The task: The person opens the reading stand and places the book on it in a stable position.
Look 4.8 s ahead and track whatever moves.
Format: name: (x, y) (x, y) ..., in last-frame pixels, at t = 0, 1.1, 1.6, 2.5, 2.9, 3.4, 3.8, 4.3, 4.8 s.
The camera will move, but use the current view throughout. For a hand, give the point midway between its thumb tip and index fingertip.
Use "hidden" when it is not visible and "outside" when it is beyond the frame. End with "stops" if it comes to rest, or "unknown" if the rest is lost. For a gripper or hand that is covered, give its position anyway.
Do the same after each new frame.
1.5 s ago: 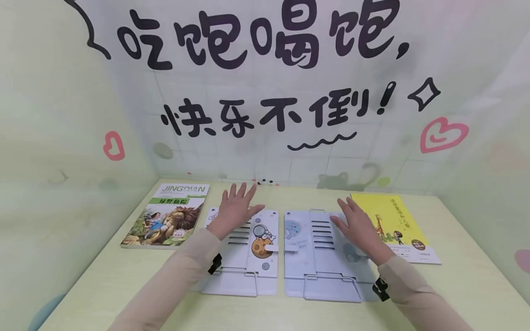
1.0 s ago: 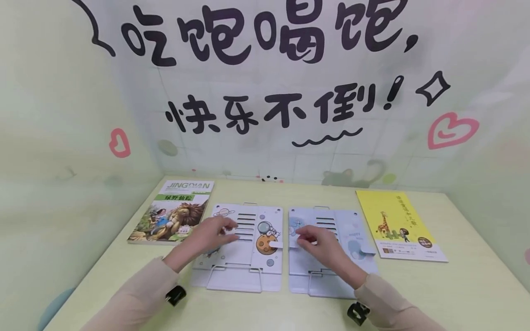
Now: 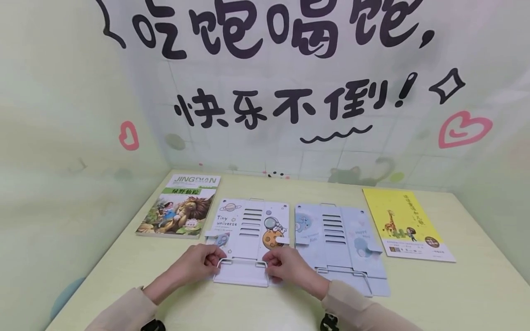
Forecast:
left hand: (215, 265) (209, 271) (209, 274) (202, 215) (206, 214) (208, 216) (210, 216) (209, 213) (206, 209)
right hand: (257, 268) (255, 273) (255, 277) (284, 223) (283, 222) (281, 221) (281, 220) (282, 216) (282, 214)

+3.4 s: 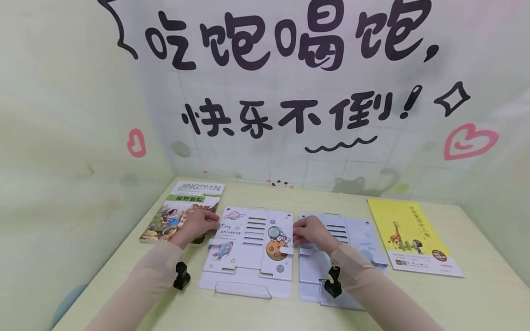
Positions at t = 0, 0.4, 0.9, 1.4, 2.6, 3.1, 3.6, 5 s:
left hand: (212, 222) (214, 223) (213, 219) (210, 215) (216, 191) (259, 198) (260, 201) (251, 211)
right hand: (285, 229) (285, 229) (286, 224) (286, 222) (289, 226) (289, 229) (290, 231) (292, 219)

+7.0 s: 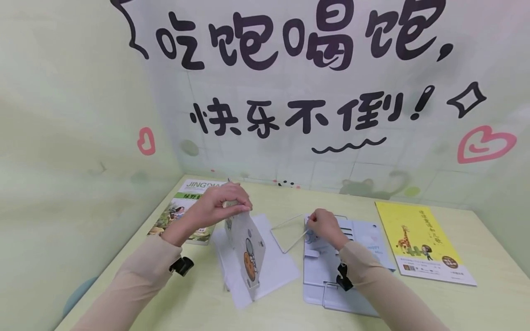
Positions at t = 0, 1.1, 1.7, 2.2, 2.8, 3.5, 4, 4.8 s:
white reading stand with astronaut print: (246, 250) (238, 242) (239, 242) (240, 243) (243, 243) (247, 243) stops
left hand: (241, 210) (227, 193) (230, 194) (239, 196) (249, 200) (260, 204) (268, 208) (267, 205)
right hand: (302, 223) (290, 243) (268, 265) (265, 266) (265, 268) stops

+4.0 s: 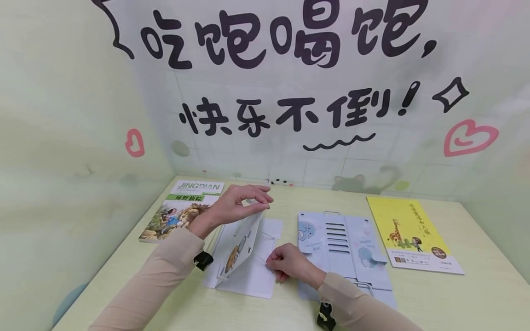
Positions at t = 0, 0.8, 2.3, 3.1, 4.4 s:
white reading stand with astronaut print: (243, 244) (243, 245) (249, 232) (249, 214) (246, 208)
left hand: (260, 207) (259, 204) (236, 189) (209, 195) (204, 197)
right hand: (260, 266) (259, 269) (255, 254) (280, 215) (279, 205)

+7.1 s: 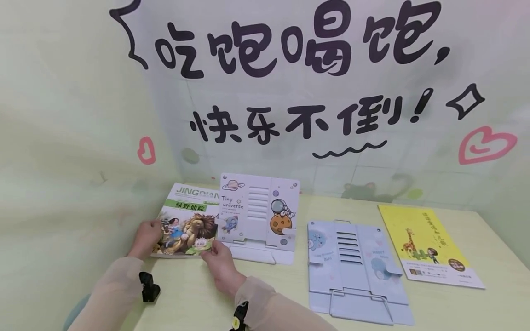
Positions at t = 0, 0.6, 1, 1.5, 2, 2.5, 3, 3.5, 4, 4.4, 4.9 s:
green and white book with lion cover: (188, 219) (174, 214) (173, 214) (217, 188) (249, 170) (254, 181) (254, 197) (253, 207) stops
left hand: (151, 226) (128, 223) (129, 220) (173, 189) (207, 176) (214, 185) (216, 200) (216, 209) (216, 210) (216, 209) (246, 212)
right hand: (201, 246) (195, 246) (196, 233) (241, 196) (273, 182) (278, 189) (277, 200) (274, 211) (279, 211) (282, 210) (338, 211)

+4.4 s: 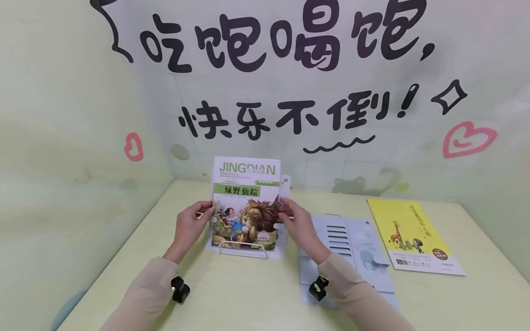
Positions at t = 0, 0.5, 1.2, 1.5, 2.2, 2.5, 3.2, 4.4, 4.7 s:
left hand: (207, 206) (237, 208) (313, 285) (315, 290) (316, 291) (317, 290) (318, 294) (295, 237) (294, 236)
right hand: (273, 205) (328, 206) (371, 288) (367, 295) (366, 292) (367, 293) (371, 299) (381, 251) (375, 249)

